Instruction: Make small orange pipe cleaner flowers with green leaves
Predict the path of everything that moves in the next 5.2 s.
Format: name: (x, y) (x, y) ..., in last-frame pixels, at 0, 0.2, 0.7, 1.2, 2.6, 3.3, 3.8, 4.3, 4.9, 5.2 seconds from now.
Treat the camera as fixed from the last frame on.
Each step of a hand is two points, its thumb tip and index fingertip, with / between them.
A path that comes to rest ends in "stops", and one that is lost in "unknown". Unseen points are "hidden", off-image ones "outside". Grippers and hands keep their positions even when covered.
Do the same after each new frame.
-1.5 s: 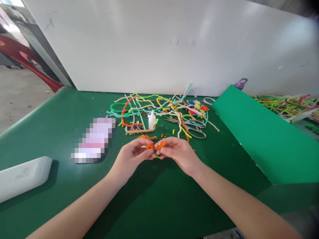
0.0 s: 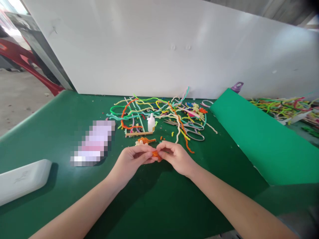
left hand: (153, 152)/(155, 151) (153, 153)/(155, 151) (152, 152)/(152, 150) (153, 153)/(153, 152) (153, 156)/(154, 156) (154, 157)/(151, 159) (156, 161)/(156, 158) (157, 157)/(154, 156) (154, 152)/(153, 153) (154, 153)/(152, 153)
right hand: (158, 152)/(156, 153) (157, 154)/(156, 153) (158, 154)/(159, 150) (157, 154)/(153, 156) (157, 155)/(163, 154) (157, 161)/(154, 158) (159, 152)/(158, 156) (161, 149)/(161, 154) (165, 148)/(167, 143) (158, 159)/(156, 157)

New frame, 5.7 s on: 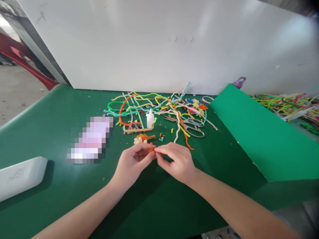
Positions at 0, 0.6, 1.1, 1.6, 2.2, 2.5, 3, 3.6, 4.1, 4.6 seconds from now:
left hand: (155, 153)/(154, 148) (153, 156)/(157, 152) (152, 160)/(155, 157) (153, 157)/(155, 153) (155, 157)/(155, 154) (154, 157)/(155, 155) (153, 157)/(154, 157) (152, 152)/(152, 149) (151, 152)/(152, 150) (151, 154)/(153, 154)
right hand: (159, 154)/(155, 153) (160, 153)/(157, 157) (159, 158)/(157, 162) (159, 157)/(158, 156) (160, 161)/(156, 159) (160, 162)/(156, 160) (159, 161)/(155, 159) (159, 149)/(157, 143) (157, 156)/(156, 149) (161, 153)/(156, 149)

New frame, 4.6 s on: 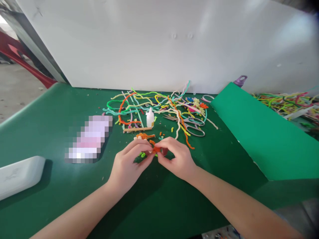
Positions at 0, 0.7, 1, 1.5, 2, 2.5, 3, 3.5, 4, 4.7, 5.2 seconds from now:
left hand: (151, 154)/(153, 153) (150, 153)/(153, 155) (152, 152)/(152, 155) (155, 153)/(155, 153) (155, 151)/(155, 155) (155, 150)/(155, 153) (152, 151)/(152, 152) (153, 156)/(153, 159) (157, 154)/(157, 157) (154, 151)/(153, 154) (154, 150)/(154, 154)

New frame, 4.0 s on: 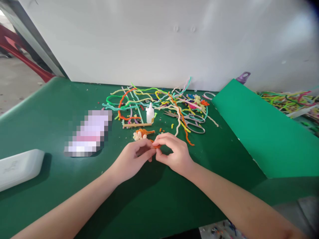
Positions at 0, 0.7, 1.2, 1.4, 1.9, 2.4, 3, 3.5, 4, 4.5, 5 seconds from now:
left hand: (157, 150)/(156, 153) (153, 146)/(152, 149) (153, 145)/(153, 149) (151, 144)/(153, 147) (148, 147)/(150, 152) (152, 148)/(150, 157) (152, 153)/(151, 162) (149, 150)/(149, 158) (152, 149)/(153, 154) (154, 153)/(152, 160) (150, 148)/(151, 148)
right hand: (160, 149)/(153, 147) (159, 148)/(156, 145) (157, 147)/(151, 138) (157, 146)/(152, 141) (156, 147)/(151, 140) (157, 148)/(149, 140) (155, 154)/(148, 145) (157, 151)/(149, 142) (158, 149)/(151, 141) (159, 150)/(151, 144) (157, 148)/(155, 140)

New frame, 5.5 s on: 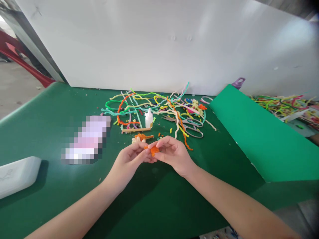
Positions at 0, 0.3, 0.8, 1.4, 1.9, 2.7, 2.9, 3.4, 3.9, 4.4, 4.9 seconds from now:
orange pipe cleaner flower with green leaves: (154, 151) (152, 149) (153, 150) (150, 152) (149, 152) (153, 153) (153, 152) (153, 155) (153, 158) (153, 160) (156, 159)
left hand: (150, 149)/(152, 149) (150, 150)/(149, 149) (150, 153)/(152, 150) (148, 153)/(150, 151) (151, 153)/(147, 145) (151, 150)/(153, 152) (152, 150)/(153, 152) (153, 150)/(152, 153) (153, 154)/(153, 159) (153, 154)/(152, 160) (155, 158)/(156, 156)
right hand: (157, 155)/(159, 148) (156, 152)/(157, 146) (155, 151)/(156, 149) (156, 154)/(151, 150) (157, 154)/(151, 153) (155, 150)/(154, 150) (156, 148)/(155, 150) (157, 152)/(152, 151) (157, 158)/(153, 158) (158, 158)/(155, 158) (160, 157)/(160, 161)

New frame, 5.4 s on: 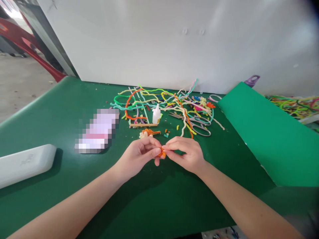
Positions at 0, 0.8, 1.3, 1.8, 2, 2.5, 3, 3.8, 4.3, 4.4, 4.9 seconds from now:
left hand: (162, 149)/(161, 150) (162, 148)/(161, 150) (160, 144)/(158, 146) (164, 154)/(163, 156) (163, 152)/(163, 154) (163, 152)/(159, 155) (164, 155)/(162, 156) (159, 152)/(161, 150) (157, 141)/(160, 150) (161, 148)/(161, 150) (163, 152)/(160, 148)
right hand: (166, 152)/(163, 152) (167, 149)/(165, 150) (163, 155)/(162, 149) (163, 152)/(162, 153) (165, 150)/(162, 149) (165, 153)/(164, 154) (165, 154)/(168, 159) (165, 146)/(168, 154) (171, 149)/(167, 152) (169, 151)/(165, 153) (167, 150)/(165, 154)

